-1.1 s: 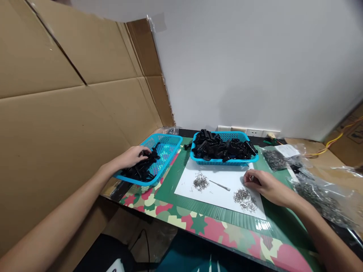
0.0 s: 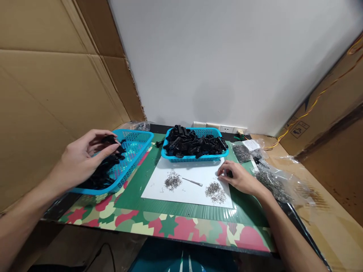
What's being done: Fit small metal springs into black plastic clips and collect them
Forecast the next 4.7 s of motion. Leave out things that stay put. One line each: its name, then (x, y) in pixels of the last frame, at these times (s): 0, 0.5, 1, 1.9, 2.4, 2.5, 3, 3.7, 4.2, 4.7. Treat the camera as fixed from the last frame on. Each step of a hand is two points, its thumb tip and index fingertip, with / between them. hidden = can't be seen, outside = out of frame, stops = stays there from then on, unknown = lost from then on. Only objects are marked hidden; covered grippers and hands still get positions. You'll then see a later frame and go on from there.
black plastic clip: (109, 141) (173, 168) (186, 180) (187, 179) (194, 178) (195, 180) (193, 182) (196, 198) stops
left hand: (120, 145)/(115, 137) (173, 177)/(169, 173) (188, 189)/(188, 191) (192, 193)/(197, 193) (200, 188)/(202, 190) (200, 190)/(202, 194) (196, 193)/(198, 200) (192, 207)/(199, 195) stops
right hand: (219, 175)/(218, 177) (221, 175)/(222, 178) (220, 177)/(219, 179) (216, 175)/(217, 178) (199, 187)/(200, 183) (199, 189)/(199, 186) (197, 191)/(200, 195) (205, 185)/(206, 191) (201, 190)/(203, 194) (202, 189)/(202, 195)

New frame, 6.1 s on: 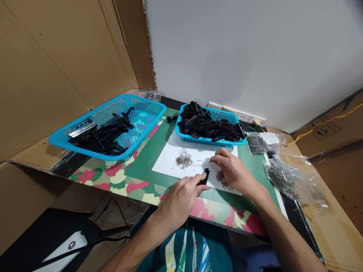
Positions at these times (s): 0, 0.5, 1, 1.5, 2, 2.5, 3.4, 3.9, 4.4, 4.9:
black plastic clip: (204, 177) (204, 176) (205, 176) (203, 175) (179, 157) (183, 159) (189, 170) (184, 159) (182, 158) (187, 160)
thin metal pick tool: (206, 161) (216, 157) (216, 158) (214, 159) (205, 157) (203, 156) (199, 155) stops
left hand: (199, 186)/(208, 176) (198, 184)/(207, 176) (197, 184)/(207, 177) (200, 180)/(207, 181) (179, 166)/(179, 165) (181, 167)/(184, 170) (192, 172)/(191, 184) (183, 166)/(181, 178) (183, 166)/(184, 174) (191, 170)/(193, 173)
right hand: (217, 162)/(207, 162) (210, 163)/(211, 167) (212, 165)/(212, 168) (209, 166)/(210, 171) (209, 162)/(206, 161) (195, 170)/(191, 173) (191, 176)/(191, 170) (200, 169)/(192, 171) (201, 165)/(198, 167) (200, 167)/(199, 171)

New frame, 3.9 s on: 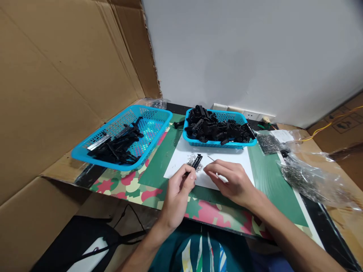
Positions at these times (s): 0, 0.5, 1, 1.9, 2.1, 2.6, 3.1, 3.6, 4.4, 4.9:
black plastic clip: (195, 164) (193, 162) (198, 164) (197, 161) (200, 165) (202, 168) (205, 169) (210, 168) (205, 170) (209, 175)
left hand: (195, 171)/(193, 182) (194, 171)/(196, 179) (202, 174)/(205, 177) (195, 171)/(202, 173) (197, 174)/(191, 155) (200, 177)/(202, 160) (202, 180)/(205, 161) (203, 175)/(204, 161) (199, 178)/(198, 179) (202, 181)/(204, 182)
right hand: (212, 172)/(204, 176) (211, 168)/(209, 170) (211, 171)/(211, 175) (209, 173)/(208, 177) (210, 176)/(206, 181) (208, 179)/(206, 184) (205, 180)/(206, 185) (212, 171)/(205, 177) (216, 165)/(215, 167) (218, 159)/(213, 157)

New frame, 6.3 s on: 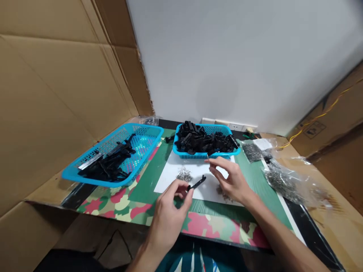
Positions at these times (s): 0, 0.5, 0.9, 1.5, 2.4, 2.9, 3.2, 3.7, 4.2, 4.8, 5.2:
black plastic clip: (197, 184) (179, 129) (200, 126) hidden hidden hidden hidden hidden hidden hidden hidden
black plastic clip: hidden hidden hidden hidden hidden hidden hidden (128, 149) (122, 149) (198, 177) (210, 174)
left hand: (190, 189)/(188, 190) (188, 131)/(185, 129) (203, 126)/(201, 124) (202, 127)/(201, 123) (125, 149)/(124, 149) (132, 156)/(132, 154) (133, 153)/(133, 154) (136, 149)/(134, 150) (125, 143)/(124, 142) (193, 181)/(190, 165) (213, 182)/(210, 165)
right hand: (210, 168)/(202, 164) (202, 178)/(200, 178) (209, 167)/(208, 171) (221, 160)/(218, 165) (227, 176)/(227, 179) (229, 173)/(226, 174) (228, 174)/(227, 177) (232, 173)/(235, 176) (231, 169)/(234, 173) (218, 184)/(220, 183) (221, 178)/(224, 179)

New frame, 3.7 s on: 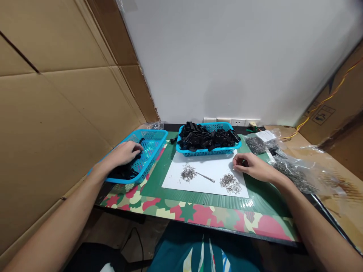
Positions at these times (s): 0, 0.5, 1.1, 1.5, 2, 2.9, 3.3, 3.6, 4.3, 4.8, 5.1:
black plastic clip: (138, 151) (131, 150) (196, 169) (208, 167) (199, 167) (208, 184) (210, 186) (210, 187) (206, 185) stops
thin metal pick tool: (205, 177) (205, 177) (205, 177) (205, 177) (205, 177) (205, 177) (205, 177) (205, 177) (205, 177) (203, 175) (207, 167)
left hand: (144, 151)/(143, 153) (133, 145)/(133, 145) (191, 173)/(188, 159) (211, 174)/(207, 158) (200, 163)/(206, 161) (211, 191)/(213, 180) (213, 196)/(214, 189) (214, 197)/(214, 188) (208, 192)/(211, 188) stops
right hand: (233, 166)/(236, 169) (230, 162)/(234, 166) (215, 175)/(218, 174) (217, 169)/(221, 170) (220, 165)/(223, 167) (217, 180)/(219, 183) (217, 181)/(218, 184) (217, 182)/(219, 184) (211, 179)/(212, 182) (216, 172)/(216, 176) (222, 164)/(215, 161)

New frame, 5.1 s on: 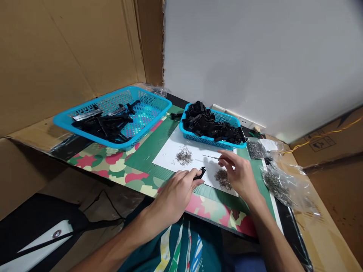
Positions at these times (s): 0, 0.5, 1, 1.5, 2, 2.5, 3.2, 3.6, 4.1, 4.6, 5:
black plastic clip: (200, 174) (202, 175) (202, 174) (204, 174) (198, 174) (178, 155) (178, 154) (179, 154) (179, 155) (184, 158) (185, 157)
thin metal pick tool: (212, 157) (245, 136) (219, 158) (219, 159) hidden hidden hidden hidden hidden hidden hidden
left hand: (199, 180)/(202, 179) (199, 181)/(205, 179) (200, 181)/(205, 178) (201, 182)/(205, 179) (200, 178)/(202, 175) (174, 162)/(178, 167) (178, 162)/(181, 167) (181, 162)/(183, 167) (182, 162)/(183, 167) (185, 164)/(185, 171) (178, 164)/(184, 170)
right hand: (223, 158)/(216, 153) (247, 145)/(242, 137) (210, 160)/(216, 162) (208, 165)/(211, 168) (211, 162)/(210, 163) (196, 160)/(195, 161) (194, 155)/(193, 159) (193, 157)/(190, 161) (196, 157)/(196, 162) (188, 168)/(186, 170) (194, 168)/(187, 170)

